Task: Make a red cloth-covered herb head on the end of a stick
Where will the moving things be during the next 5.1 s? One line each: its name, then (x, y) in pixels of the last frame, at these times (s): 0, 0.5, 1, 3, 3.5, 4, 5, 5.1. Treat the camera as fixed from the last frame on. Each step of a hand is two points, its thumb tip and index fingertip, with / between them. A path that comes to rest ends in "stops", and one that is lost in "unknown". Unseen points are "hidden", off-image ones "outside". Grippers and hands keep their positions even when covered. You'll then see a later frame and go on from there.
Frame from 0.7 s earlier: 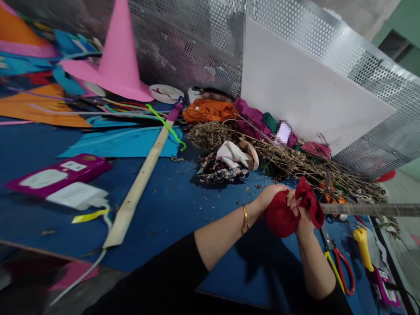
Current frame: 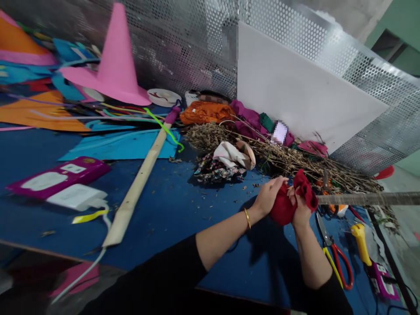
long stick with red cloth-covered head: (312, 199) (307, 203) (317, 205) (315, 172) (303, 197) (309, 207) (313, 197) (312, 201)
left hand: (284, 179)/(291, 183) (283, 179)/(288, 191) (284, 180)/(287, 191) (348, 190)/(313, 188) (307, 183)/(306, 167) (283, 178)/(283, 196) (291, 198)/(284, 183) (290, 196)/(286, 187)
right hand: (295, 187)/(293, 196) (290, 193)/(291, 197) (299, 192)/(294, 207) (271, 201)/(271, 195) (288, 191)/(284, 192) (287, 197)/(286, 211) (298, 187)/(298, 194) (298, 189)/(300, 195)

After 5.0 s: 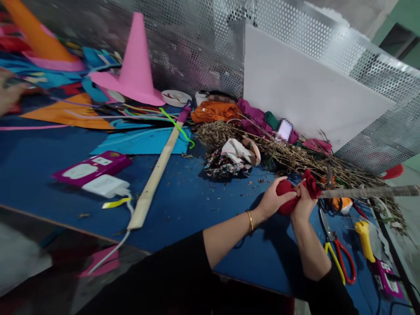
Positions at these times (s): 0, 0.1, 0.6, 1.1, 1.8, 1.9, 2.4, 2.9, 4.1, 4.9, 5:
long stick with red cloth-covered head: (316, 192) (315, 196) (314, 188) (310, 193) (316, 190) (315, 188) (320, 189) (328, 187) (315, 189) (327, 187) (326, 187)
left hand: (294, 194)/(288, 179) (293, 192)/(290, 183) (289, 187)/(289, 188) (291, 187)/(297, 196) (290, 189)/(287, 191) (288, 185)/(289, 188) (296, 199)/(292, 197) (297, 206)/(293, 180) (292, 192)/(294, 192) (293, 192)/(296, 186) (294, 192)/(296, 187)
right hand: (301, 183)/(301, 189) (302, 185)/(303, 191) (292, 186)/(296, 188) (288, 194)/(287, 196) (298, 183)/(300, 197) (302, 180)/(303, 192) (305, 180)/(308, 194) (315, 178)/(314, 190) (301, 181)/(301, 188) (320, 178)/(313, 190) (317, 179)/(311, 189)

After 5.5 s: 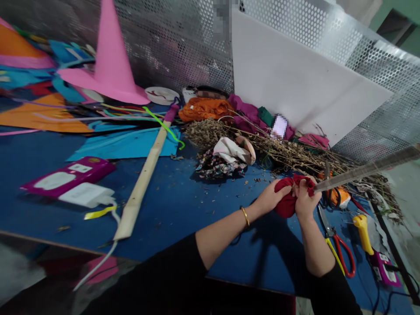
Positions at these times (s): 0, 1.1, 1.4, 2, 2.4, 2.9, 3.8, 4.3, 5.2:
long stick with red cloth-covered head: (313, 187) (293, 187) (289, 184) (281, 182) (270, 176) (268, 178) (275, 182) (280, 181) (304, 186)
left hand: (292, 188)/(289, 183) (287, 208)/(292, 195) (291, 206)/(291, 196) (289, 205)/(292, 194) (287, 192)/(285, 185) (286, 187)/(281, 177) (286, 195)/(284, 184) (280, 190)/(274, 186) (283, 176)/(286, 178)
right hand: (303, 177)/(301, 185) (276, 186)/(274, 186) (277, 199)/(278, 182) (285, 186)/(293, 200) (289, 201)/(293, 174) (263, 212)/(265, 181) (270, 193)/(269, 187) unknown

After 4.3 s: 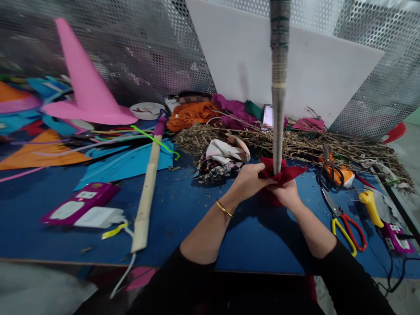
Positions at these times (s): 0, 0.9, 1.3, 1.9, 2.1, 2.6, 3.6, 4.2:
long stick with red cloth-covered head: (277, 171) (301, 172) (304, 171) (320, 170) (315, 168) (322, 170) (315, 173) (306, 176)
left hand: (278, 180)/(272, 177) (277, 166)/(284, 167) (266, 160)/(283, 165) (301, 211)/(286, 169) (299, 202)/(285, 175) (298, 206)/(288, 166) (292, 203)/(288, 166) (294, 205)/(290, 175)

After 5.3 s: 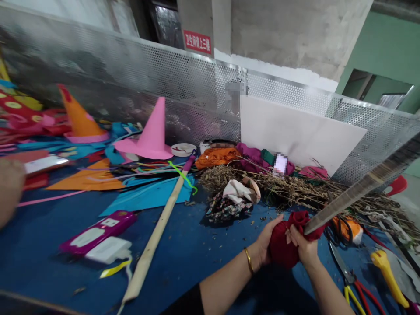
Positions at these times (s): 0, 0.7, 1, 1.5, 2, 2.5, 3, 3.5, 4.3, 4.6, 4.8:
long stick with red cloth-covered head: (307, 227) (310, 232) (320, 237) (326, 216) (323, 217) (321, 220) (328, 217) (329, 217) (315, 229) (316, 220) (329, 214)
left hand: (285, 216)/(294, 230) (288, 216)/(302, 234) (294, 222)/(305, 238) (306, 249)/(295, 214) (303, 240)/(293, 217) (302, 248)/(299, 229) (309, 253)/(293, 213) (305, 248)/(294, 212) (287, 218)/(293, 227) (283, 210)/(292, 226) (281, 211)/(294, 221)
right hand: (290, 224)/(291, 240) (296, 240)/(288, 241) (301, 244)/(292, 251) (317, 210)/(312, 224) (315, 208)/(311, 222) (311, 210)/(310, 223) (317, 208)/(317, 220) (317, 207)/(317, 221) (298, 224)/(297, 235) (306, 215)/(308, 239) (325, 207)/(319, 220)

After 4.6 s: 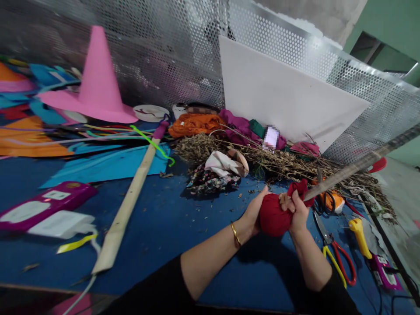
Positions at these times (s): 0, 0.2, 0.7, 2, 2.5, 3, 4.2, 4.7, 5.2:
long stick with red cloth-covered head: (304, 195) (319, 190) (318, 193) (295, 194) (297, 193) (289, 200) (304, 200) (289, 203) (288, 200)
right hand: (295, 191)/(295, 212) (316, 183)/(307, 195) (312, 187)/(304, 202) (282, 189)/(284, 204) (284, 188)/(286, 204) (274, 198)/(280, 209) (289, 195)/(289, 205) (272, 204)/(276, 210) (274, 197)/(278, 201)

